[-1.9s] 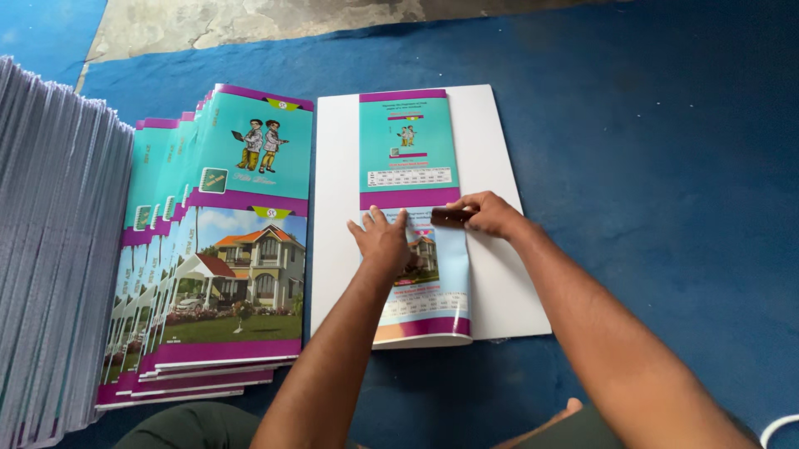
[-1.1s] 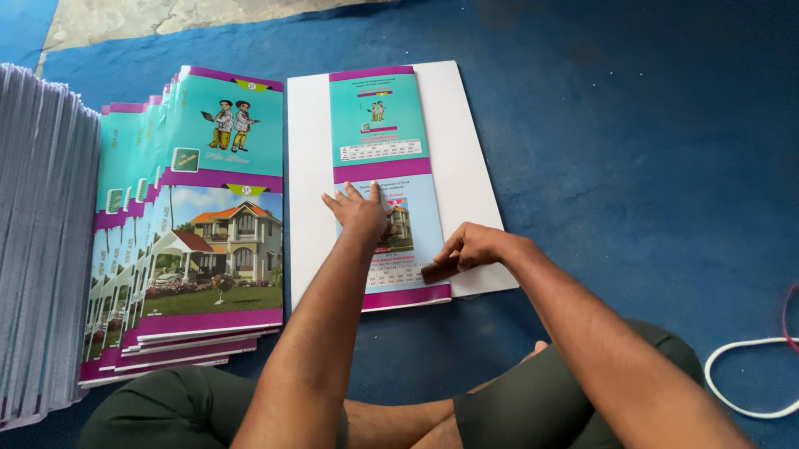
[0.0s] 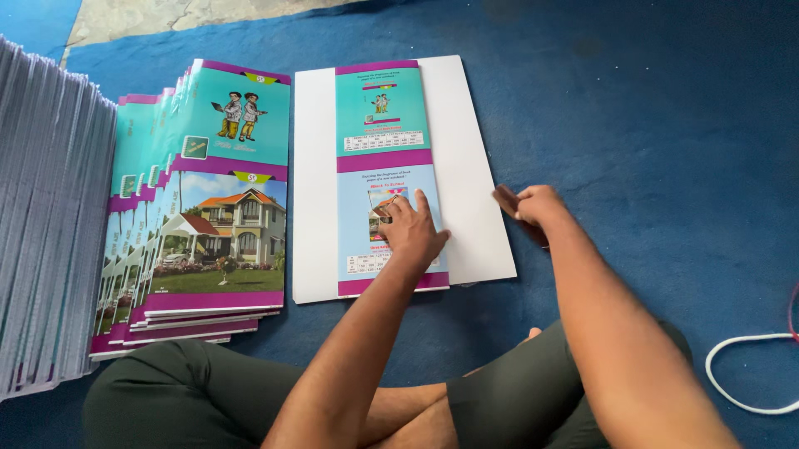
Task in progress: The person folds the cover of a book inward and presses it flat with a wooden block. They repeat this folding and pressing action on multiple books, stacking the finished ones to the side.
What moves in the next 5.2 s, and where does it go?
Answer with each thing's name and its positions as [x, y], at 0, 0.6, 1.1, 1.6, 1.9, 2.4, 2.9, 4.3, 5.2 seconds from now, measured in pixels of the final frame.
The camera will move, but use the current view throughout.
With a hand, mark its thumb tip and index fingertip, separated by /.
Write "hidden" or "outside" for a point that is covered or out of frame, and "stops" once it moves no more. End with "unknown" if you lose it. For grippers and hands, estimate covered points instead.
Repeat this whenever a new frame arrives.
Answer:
dark wooden block: [521, 216] [539, 220] [554, 223] stops
notebook with teal and purple cover: [387, 168] [374, 168] [356, 153] [303, 148] [259, 155] [233, 165] stops
left hand: [449, 236]/[417, 189] [423, 222]/[415, 207] [378, 208]/[378, 203] [288, 178]/[283, 175] [237, 189]/[236, 180] [198, 209]/[192, 190] [201, 224]/[197, 209] [309, 223]/[300, 212] [334, 226]/[334, 210]
right hand: [516, 212]/[512, 200] [494, 206]/[505, 188] [485, 218]/[499, 202] [483, 220]/[499, 206] [484, 220]/[500, 204] [483, 221]/[499, 207] [472, 219]/[499, 202] [492, 185]/[495, 165] [426, 172]/[423, 144]

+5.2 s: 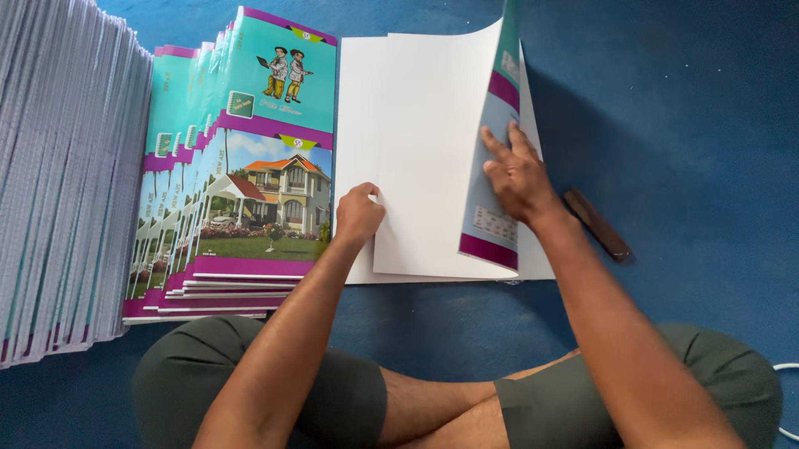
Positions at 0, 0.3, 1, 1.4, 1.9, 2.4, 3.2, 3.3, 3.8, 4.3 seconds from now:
notebook with teal and purple cover: [456, 156] [462, 145] [438, 135] [436, 132] [436, 137] [433, 141] [433, 144] stops
left hand: [376, 209]/[376, 192] [380, 207]/[376, 195] [401, 168]/[399, 178] [397, 169]/[395, 179] [389, 182]/[361, 173] [377, 182]/[367, 171] [377, 178]/[371, 168] [384, 173]/[384, 160] [425, 191]/[419, 173] [418, 187]/[430, 159]
right hand: [489, 162]/[486, 131] [460, 176]/[452, 146] [411, 187]/[407, 157] [430, 154]/[455, 105] [424, 169]/[444, 119] [418, 174]/[438, 123] [415, 177]/[435, 130] [416, 177]/[435, 130] [436, 154]/[438, 129] [439, 163]/[445, 134]

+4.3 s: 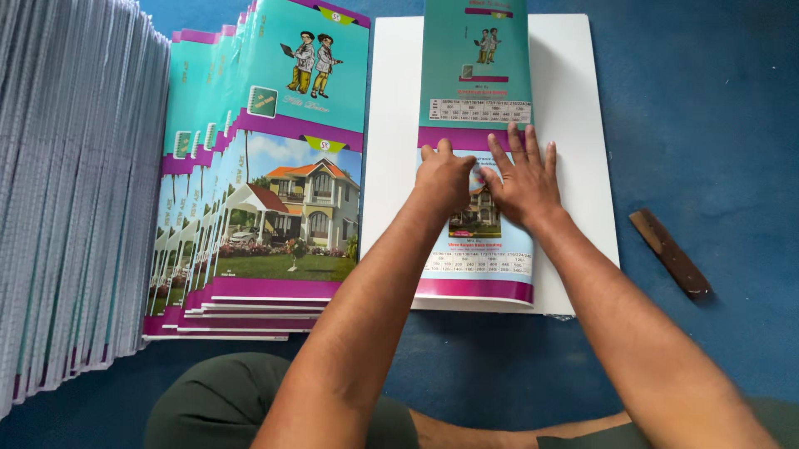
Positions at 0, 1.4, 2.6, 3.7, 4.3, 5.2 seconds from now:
dark wooden block: [670, 253] hidden [540, 197] [537, 106] [535, 69] [543, 24]
left hand: [457, 195]/[471, 163] [475, 216]/[472, 161] [473, 212]/[473, 164] [474, 209]/[479, 158] [477, 200]/[479, 155] [473, 208]/[478, 155]
right hand: [482, 171]/[491, 136] [632, 217]/[674, 184] [538, 204]/[521, 176] [538, 115]/[525, 91] [538, 79]/[531, 55] [540, 32]/[550, 5]

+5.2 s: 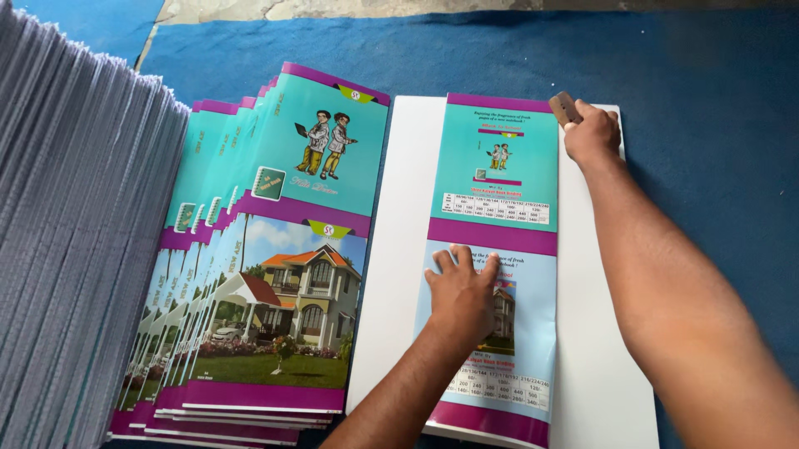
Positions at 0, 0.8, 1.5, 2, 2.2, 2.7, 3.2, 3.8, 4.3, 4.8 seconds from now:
dark wooden block: [572, 118] [563, 153] [554, 252] [552, 325] [554, 353] [553, 418] [558, 428] [717, 399] [746, 427] [746, 427]
notebook with teal and purple cover: [492, 247] [492, 248] [493, 248] [493, 249] [493, 250] [495, 255] [498, 263] [499, 265] [498, 264] [486, 265]
left hand: [483, 313]/[492, 254] [485, 316]/[495, 256] [486, 319]/[489, 251] [493, 320]/[481, 248] [493, 319]/[480, 249] [496, 321]/[483, 251] [493, 326]/[476, 295] [566, 375]/[525, 319] [561, 382]/[528, 312] [538, 373]/[548, 317]
right hand: [569, 121]/[580, 95] [558, 158]/[557, 127] [549, 254]/[535, 219] [556, 328]/[532, 295] [560, 354]/[532, 319] [568, 414]/[534, 384] [571, 420]/[543, 391] [711, 383]/[723, 378] [617, 364]/[642, 338] [618, 366]/[643, 340]

